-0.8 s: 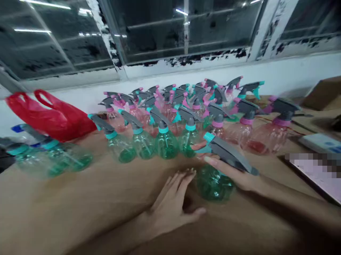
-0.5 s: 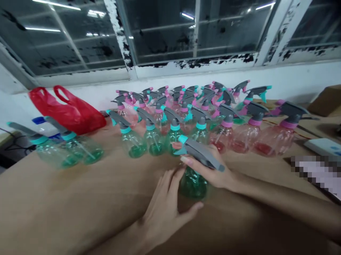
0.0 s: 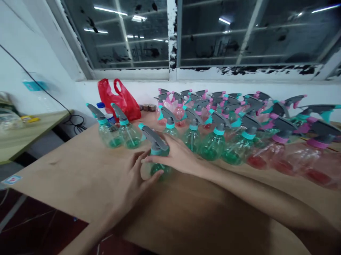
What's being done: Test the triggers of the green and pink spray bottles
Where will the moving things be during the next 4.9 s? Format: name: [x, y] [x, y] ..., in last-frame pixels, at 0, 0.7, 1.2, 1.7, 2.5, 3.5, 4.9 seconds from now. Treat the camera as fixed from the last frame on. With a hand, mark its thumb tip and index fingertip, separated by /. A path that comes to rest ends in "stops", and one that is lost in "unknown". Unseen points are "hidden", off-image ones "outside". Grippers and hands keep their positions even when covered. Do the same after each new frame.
green spray bottle: [159, 158] [146, 134] [146, 129] stops
green spray bottle: [170, 130] [168, 134] [167, 139] [188, 172] [262, 182] [274, 174] [275, 176]
left hand: [160, 170]/[153, 153] [147, 141]/[140, 130] [146, 144]/[136, 129] [196, 193]/[182, 161] [283, 209]/[261, 166] [239, 193]/[240, 168] [239, 192]/[239, 173]
right hand: [148, 159]/[151, 136] [160, 114]/[166, 106] [161, 118]/[162, 111] [185, 149]/[183, 138] [275, 175]/[262, 153] [277, 152]/[266, 144] [276, 155]/[263, 145]

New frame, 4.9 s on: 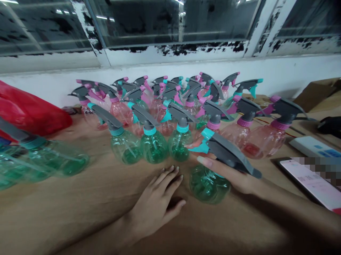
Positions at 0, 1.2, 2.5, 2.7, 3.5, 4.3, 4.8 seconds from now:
green spray bottle: [211, 175] [212, 176] [213, 177] [214, 179] [215, 181] [216, 190] [216, 191]
right hand: [199, 162]/[189, 149] [198, 163]/[190, 149] [201, 162]/[191, 149] [200, 161]/[192, 149] [202, 161]/[196, 155] [200, 175]/[192, 161] [201, 175]/[190, 160]

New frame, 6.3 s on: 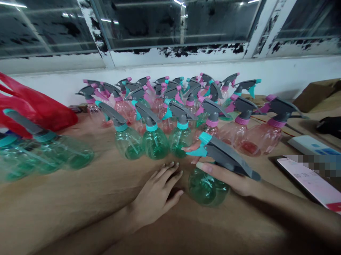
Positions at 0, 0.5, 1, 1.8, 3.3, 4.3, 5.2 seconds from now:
green spray bottle: [210, 178] [209, 178] [210, 177] [210, 177] [211, 178] [210, 178] [210, 186]
right hand: [199, 168]/[193, 156] [199, 167]/[192, 156] [198, 162]/[189, 153] [197, 165]/[189, 152] [199, 167]/[192, 151] [199, 168]/[191, 153] [198, 175]/[189, 159]

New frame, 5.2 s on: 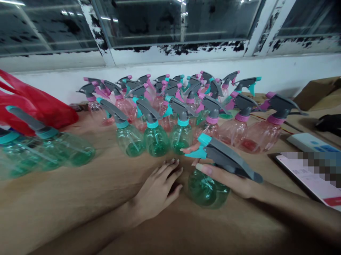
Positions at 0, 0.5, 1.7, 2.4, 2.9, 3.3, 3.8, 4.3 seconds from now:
green spray bottle: [210, 179] [210, 179] [211, 181] [211, 180] [210, 181] [213, 183] [212, 183] [126, 193]
left hand: [180, 185]/[183, 169] [180, 185]/[184, 171] [180, 185]/[183, 170] [180, 185]/[183, 171] [179, 186]/[183, 169] [179, 185]/[184, 171] [194, 213]/[190, 168] [144, 204]/[126, 176]
right hand: [198, 169]/[189, 154] [199, 170]/[190, 155] [198, 172]/[190, 157] [199, 171]/[190, 156] [198, 172]/[188, 154] [198, 172]/[189, 154] [200, 170]/[201, 164] [69, 207]/[91, 171]

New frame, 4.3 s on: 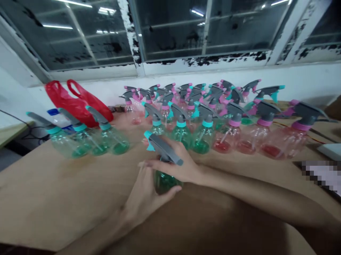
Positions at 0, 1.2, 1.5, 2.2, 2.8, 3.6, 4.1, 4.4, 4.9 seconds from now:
green spray bottle: [166, 171] [135, 135] [135, 131] stops
green spray bottle: [157, 127] [156, 133] [157, 133] [173, 166] [223, 168] [223, 165] [228, 163] [228, 161] [230, 164]
left hand: [176, 183]/[165, 159] [138, 142]/[128, 129] [138, 143]/[125, 126] [179, 185]/[164, 152] [232, 189]/[219, 152] [234, 194]/[219, 152] [206, 180]/[204, 162] stops
right hand: [142, 167]/[148, 149] [149, 115]/[149, 103] [147, 116]/[147, 104] [161, 150]/[158, 131] [253, 184]/[229, 138] [218, 149]/[219, 139] [220, 149]/[216, 137] [221, 148]/[215, 138] [220, 148]/[218, 144]

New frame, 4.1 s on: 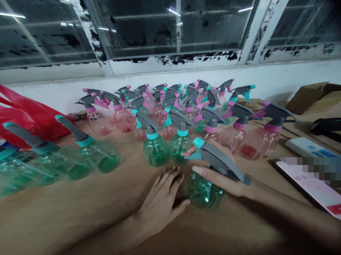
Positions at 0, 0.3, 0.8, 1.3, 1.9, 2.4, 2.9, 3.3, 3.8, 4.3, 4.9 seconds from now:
right hand: [195, 172]/[189, 156] [194, 172]/[188, 158] [194, 170]/[192, 163] [196, 170]/[190, 157] [195, 170]/[189, 156] [196, 170]/[188, 156] [197, 170]/[190, 159] [197, 172]/[192, 163] [197, 171]/[191, 158] [196, 172]/[184, 154] [198, 171]/[185, 153]

